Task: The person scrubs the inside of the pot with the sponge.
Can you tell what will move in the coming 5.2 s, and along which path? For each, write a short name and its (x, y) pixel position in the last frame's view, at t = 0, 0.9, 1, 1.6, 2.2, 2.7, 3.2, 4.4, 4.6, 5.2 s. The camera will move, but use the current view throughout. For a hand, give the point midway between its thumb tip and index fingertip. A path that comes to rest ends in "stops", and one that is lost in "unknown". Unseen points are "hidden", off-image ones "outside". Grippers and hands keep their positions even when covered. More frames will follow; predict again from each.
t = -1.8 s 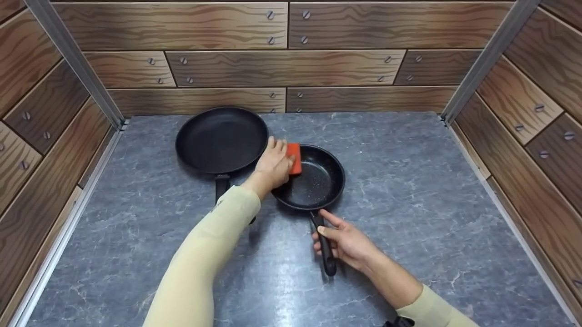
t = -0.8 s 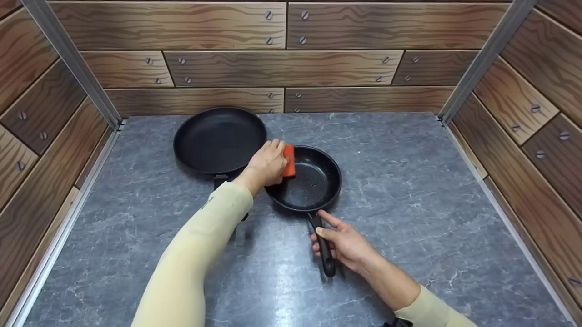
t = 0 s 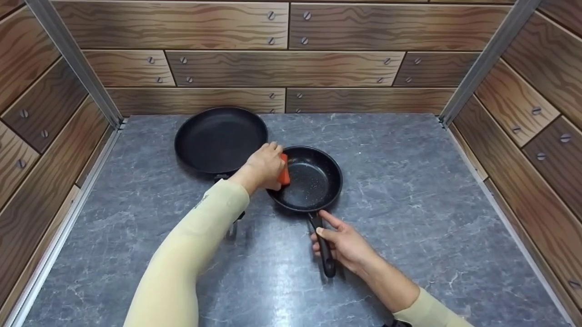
orange sponge: (283, 170) (282, 180) (282, 182) (283, 187) (287, 193) (294, 196) (300, 197) (325, 196) (328, 194) (328, 184)
left hand: (285, 181) (288, 191) (288, 192) (290, 196) (294, 201) (303, 203) (309, 203) (331, 199) (334, 197) (337, 189)

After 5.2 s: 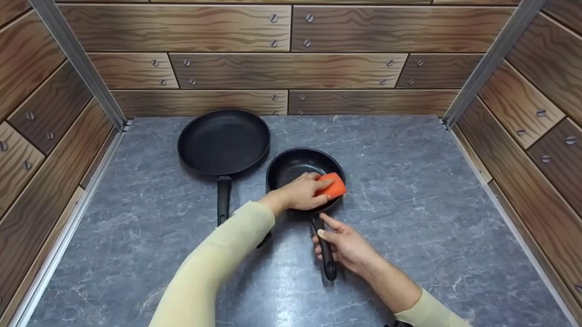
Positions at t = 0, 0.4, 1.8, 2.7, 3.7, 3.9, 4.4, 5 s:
orange sponge: (330, 186) (330, 183) (306, 170) (300, 175) (302, 188) (303, 190) (313, 192) (317, 189)
left hand: (339, 191) (338, 191) (315, 181) (306, 186) (310, 199) (312, 199) (322, 202) (325, 198)

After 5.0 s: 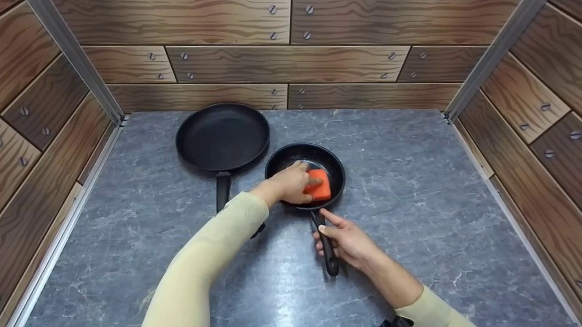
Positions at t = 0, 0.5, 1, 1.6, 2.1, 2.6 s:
orange sponge: (317, 184) (319, 182) (320, 175) (287, 149) (221, 155) (186, 180)
left hand: (325, 194) (328, 190) (328, 185) (298, 159) (237, 163) (204, 184)

